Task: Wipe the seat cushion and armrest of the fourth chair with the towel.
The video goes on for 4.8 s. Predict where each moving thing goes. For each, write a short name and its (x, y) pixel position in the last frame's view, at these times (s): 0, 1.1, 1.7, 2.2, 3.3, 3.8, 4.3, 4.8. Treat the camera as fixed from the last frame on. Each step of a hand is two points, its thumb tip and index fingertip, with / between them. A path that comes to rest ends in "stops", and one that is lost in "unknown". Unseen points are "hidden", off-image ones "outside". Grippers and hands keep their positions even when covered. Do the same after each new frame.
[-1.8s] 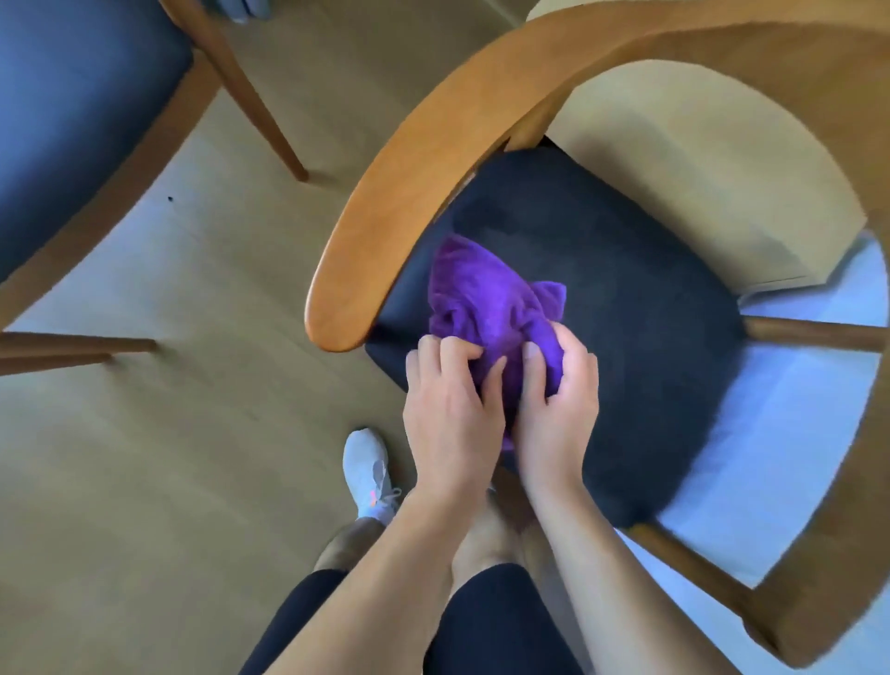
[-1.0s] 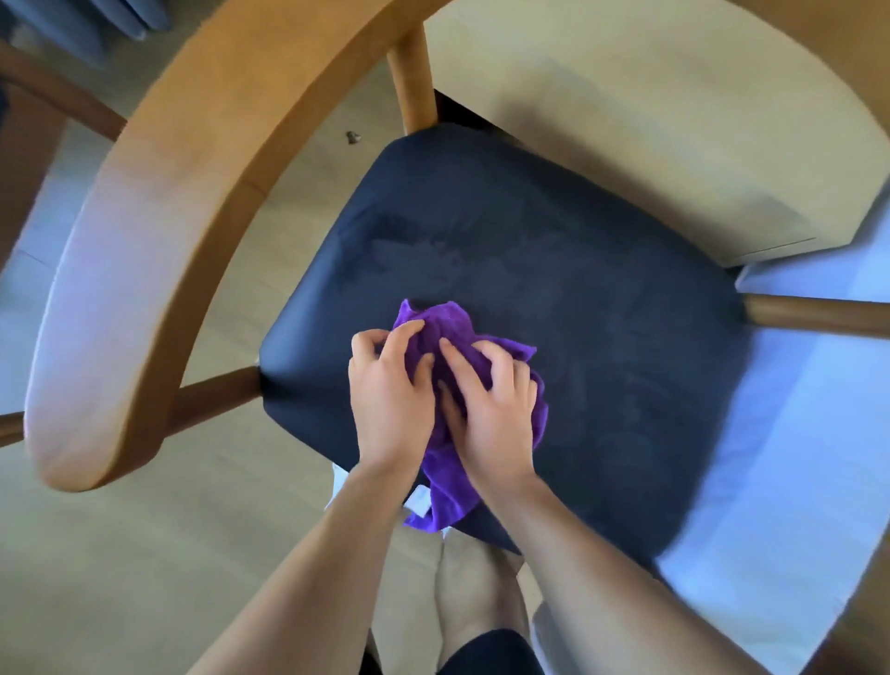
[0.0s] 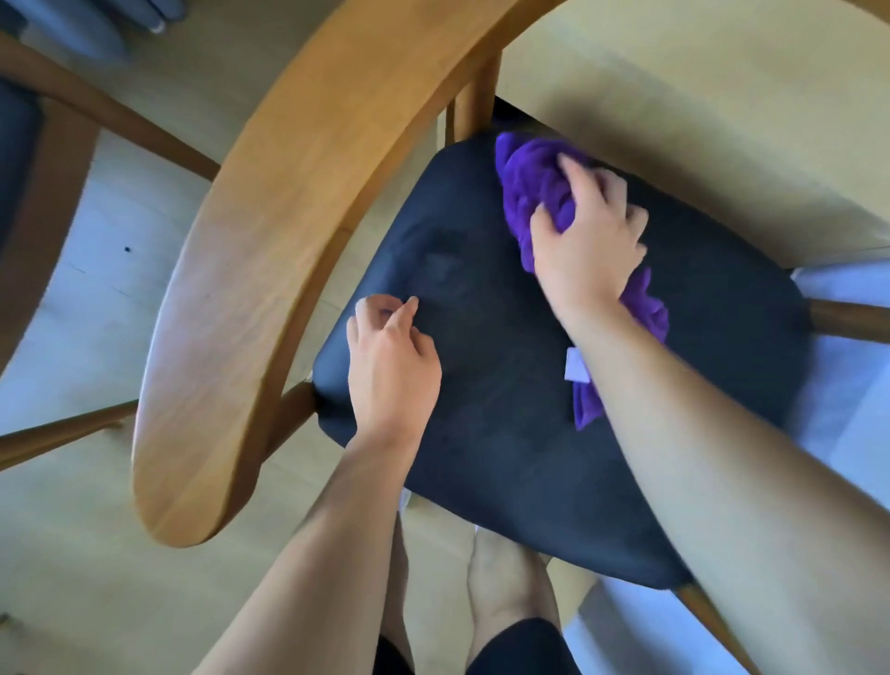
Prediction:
purple towel: (573, 250) (652, 404) (667, 454) (611, 429) hidden hidden hidden hidden
left hand: (403, 325)/(406, 292) (506, 386)/(514, 357) (475, 416)/(489, 387) (485, 394)/(495, 373) unknown
right hand: (542, 211)/(561, 161) (600, 382)/(638, 344) (645, 458)/(680, 417) (566, 398)/(610, 359) unknown

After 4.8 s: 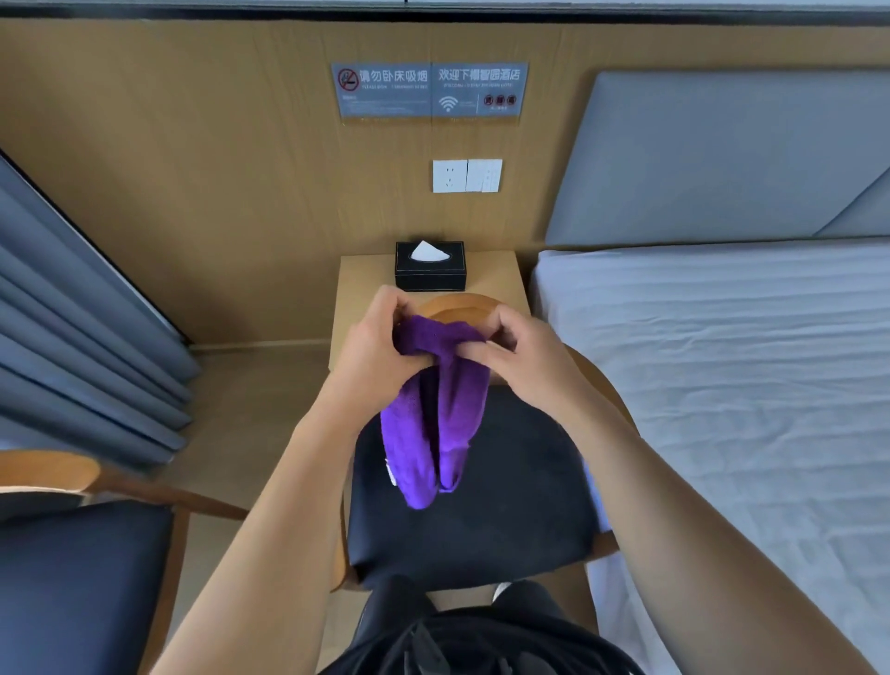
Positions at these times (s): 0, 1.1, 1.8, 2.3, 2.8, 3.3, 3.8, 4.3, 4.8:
purple towel: (434, 401) (454, 382) (462, 386) (479, 365) (460, 375) (470, 381) (459, 380) (419, 402) (415, 460)
left hand: (434, 358)/(419, 326) (411, 353)/(385, 355) (447, 317)/(457, 333) (461, 311)/(454, 299) (469, 364)/(441, 315) (431, 337)/(439, 317) (420, 369)/(412, 349) (356, 366)/(313, 356) (376, 468)/(302, 429)
right hand: (459, 347)/(476, 344) (518, 324)/(539, 317) (459, 374)/(464, 330) (499, 303)/(504, 285) (467, 349)/(476, 322) (511, 329)/(495, 316) (483, 369)/(495, 344) (429, 366)/(430, 351) (407, 407)/(408, 379)

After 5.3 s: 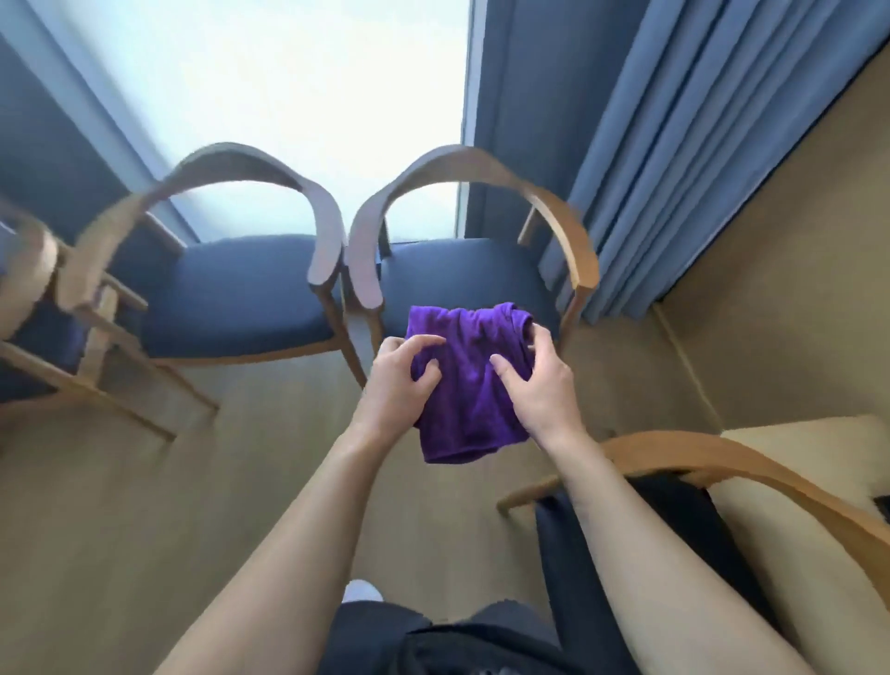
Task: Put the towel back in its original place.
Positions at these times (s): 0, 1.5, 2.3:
purple towel: (469, 380) outside outside
left hand: (435, 362)/(446, 341) outside unknown
right hand: (493, 359)/(515, 330) outside outside

